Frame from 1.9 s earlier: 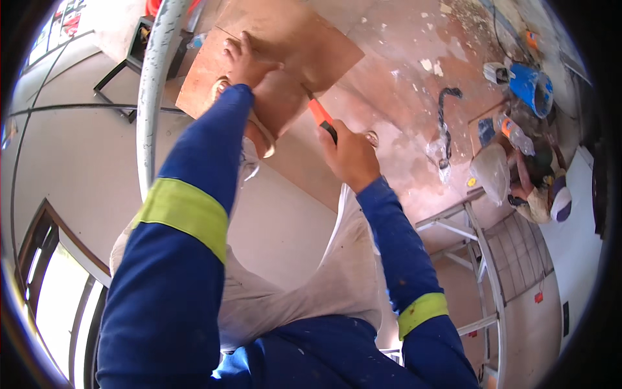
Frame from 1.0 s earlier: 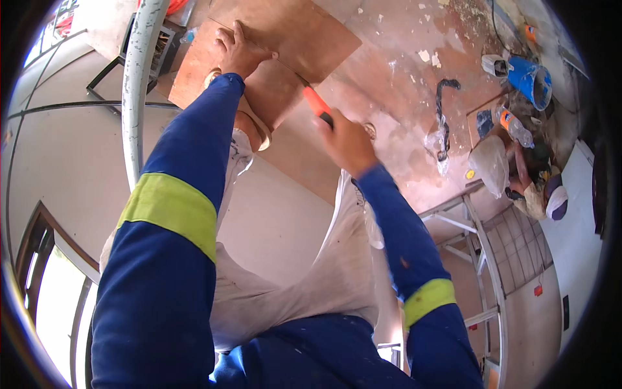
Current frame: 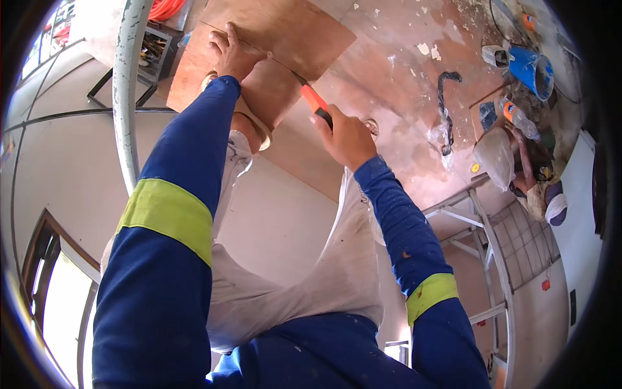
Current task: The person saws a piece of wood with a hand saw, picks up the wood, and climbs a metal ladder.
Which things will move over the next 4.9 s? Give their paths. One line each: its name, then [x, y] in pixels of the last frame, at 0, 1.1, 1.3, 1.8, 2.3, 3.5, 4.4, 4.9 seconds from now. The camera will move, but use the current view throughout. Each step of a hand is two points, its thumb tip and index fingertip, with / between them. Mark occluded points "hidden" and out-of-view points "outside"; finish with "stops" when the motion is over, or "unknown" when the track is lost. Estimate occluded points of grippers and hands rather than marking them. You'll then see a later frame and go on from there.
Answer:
hand saw with orange handle: [308, 92] [308, 117] [354, 165] [351, 167] [288, 91] [294, 86] [341, 155] [355, 173]
shorter plywood piece: [229, 82] [216, 91] [217, 87] [218, 88] [217, 87] [226, 83] [215, 89] [217, 86]
left hand: [265, 57]/[221, 25] [255, 59]/[212, 28] [251, 59]/[206, 29] [252, 59]/[207, 28] [261, 68]/[219, 37] [275, 64]/[229, 32] [265, 65]/[220, 35] [267, 66]/[220, 36]
right hand: [319, 128]/[332, 125] [329, 156]/[338, 146] [370, 212]/[375, 191] [368, 211]/[373, 193] [296, 120]/[308, 116] [304, 111]/[318, 109] [358, 202]/[368, 178] [369, 227]/[379, 200]

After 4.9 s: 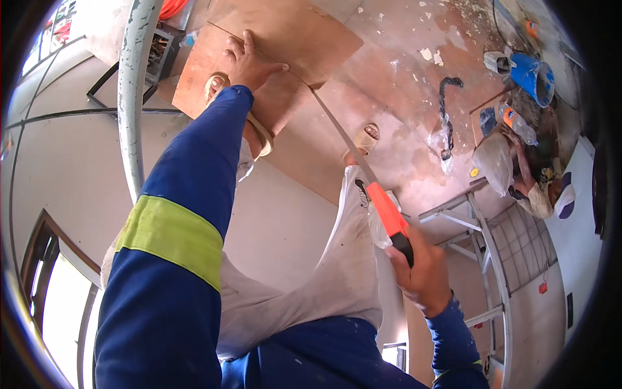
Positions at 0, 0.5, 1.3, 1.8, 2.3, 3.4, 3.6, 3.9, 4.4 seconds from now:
hand saw with orange handle: [371, 182] [370, 181] [324, 101] [333, 103] [348, 119] [339, 117] [346, 138] [351, 137] [371, 169]
shorter plywood piece: [236, 82] [236, 83] [243, 82] [249, 81] [251, 86] [238, 84] [237, 88] [242, 87] [247, 80]
left hand: [288, 66]/[243, 32] [287, 66]/[243, 31] [290, 64]/[250, 28] [285, 63]/[248, 28] [284, 63]/[252, 29] [265, 60]/[239, 29] [270, 63]/[239, 31] [275, 61]/[244, 29] [287, 70]/[250, 34]
right hand: [381, 237]/[392, 211] [381, 233]/[391, 207] [332, 130]/[345, 126] [334, 136]/[348, 127] [344, 151]/[357, 143] [333, 148]/[348, 136] [346, 171]/[357, 160] [351, 172]/[364, 157] [376, 213]/[387, 199]

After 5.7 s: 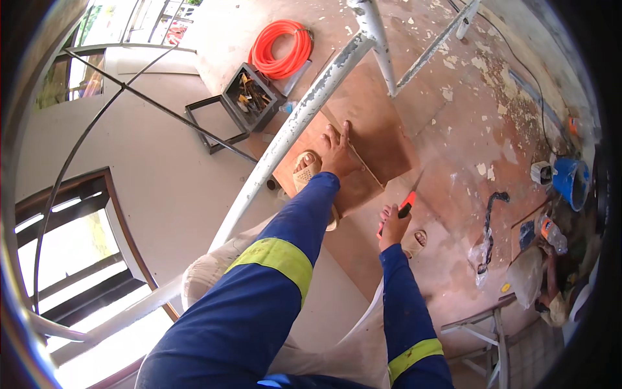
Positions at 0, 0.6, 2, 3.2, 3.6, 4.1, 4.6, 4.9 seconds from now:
hand saw with orange handle: [411, 197] [437, 221] [437, 176] [490, 292] [502, 297] [478, 291] [445, 287] [442, 283]
shorter plywood piece: [328, 170] [317, 173] [330, 172] [323, 183] [314, 243] [294, 291] [307, 293] [311, 288]
longer plywood piece: [367, 126] [367, 126] [384, 140] [461, 279] [471, 288] [436, 286] [404, 289] [401, 289]
left hand: [364, 168]/[346, 120] [356, 161]/[342, 118] [357, 206]/[341, 170] [320, 184]/[320, 172] [299, 268]/[296, 261] [295, 301]/[285, 296] [307, 283]/[300, 280] [315, 282]/[308, 277]
right hand: [396, 200]/[396, 204] [418, 247]/[426, 243] [402, 179]/[415, 182] [466, 293]/[479, 287] [477, 303]/[490, 295] [452, 304]/[467, 293] [419, 306]/[439, 290] [416, 304]/[434, 290]

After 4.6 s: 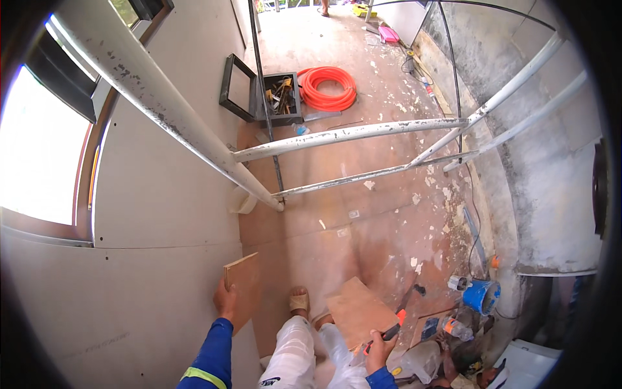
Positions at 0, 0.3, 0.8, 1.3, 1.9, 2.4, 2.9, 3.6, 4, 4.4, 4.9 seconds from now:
hand saw with orange handle: [401, 314] [400, 309] [399, 310] [397, 310] [398, 315] [442, 328] [459, 340] [446, 334] hidden hidden hidden
shorter plywood piece: [243, 289] [243, 289] [246, 288] [238, 286] [223, 323] stops
longer plywood piece: [361, 311] [357, 311] [356, 311] [353, 314] [338, 302] [263, 256] [249, 247] [260, 361] [275, 384] [250, 342] [242, 312]
left hand: [232, 283]/[225, 277] [235, 288]/[228, 280] [237, 289]/[233, 283] [234, 286]/[231, 282] [310, 291]/[322, 288] [241, 259]/[241, 254] [228, 266]/[217, 264] [266, 381]/[259, 377] [271, 387]/[266, 387] [243, 352]/[238, 352] [221, 340]/[215, 336]
right hand: [374, 330]/[390, 320] [371, 328]/[387, 319] [368, 328]/[388, 317] [363, 327]/[378, 320] [364, 336]/[377, 329] [413, 375]/[426, 363] outside/[445, 377] [488, 351]/[489, 331] unknown

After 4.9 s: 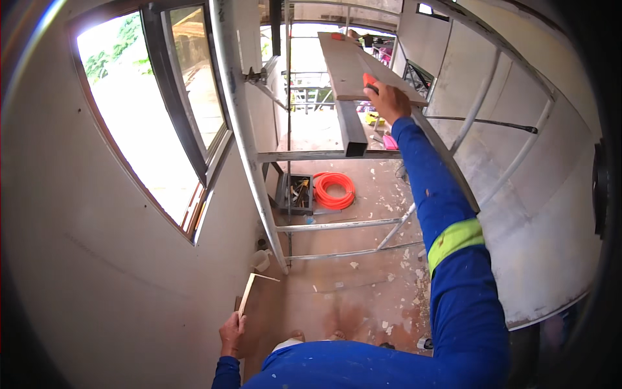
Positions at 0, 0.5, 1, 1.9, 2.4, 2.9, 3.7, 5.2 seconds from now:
longer plywood piece: [259, 306] [263, 310] [293, 294] [404, 285] [447, 278] [451, 268] [413, 227] [406, 127]
left hand: [244, 316]/[239, 315] [244, 319]/[241, 315] [274, 291]/[272, 288] [419, 261]/[415, 268] [444, 291]/[433, 296] [433, 263]/[428, 270] [443, 212]/[442, 224] [388, 173]/[393, 180]
right hand: [365, 87]/[374, 85] [354, 84]/[361, 80] [351, 212]/[353, 203] [454, 299]/[443, 307] [486, 286]/[476, 291] [482, 273]/[472, 272] [464, 213]/[457, 217] [441, 108]/[435, 107]

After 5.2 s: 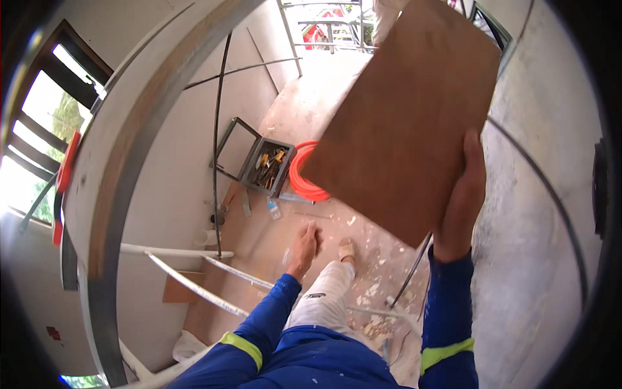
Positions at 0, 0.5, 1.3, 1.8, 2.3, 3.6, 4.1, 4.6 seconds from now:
longer plywood piece: [406, 122] [231, 33] [208, 35] [208, 35] [208, 35] hidden hidden hidden
left hand: [314, 218]/[321, 231] [279, 244]/[282, 244] [273, 247]/[280, 253] [303, 188]/[308, 192] [373, 63]/[380, 66] outside unknown
right hand: [472, 131]/[453, 115] outside outside [347, 51]/[347, 59] [372, 54]/[371, 55] [355, 4]/[352, 2] outside outside/[343, 1]

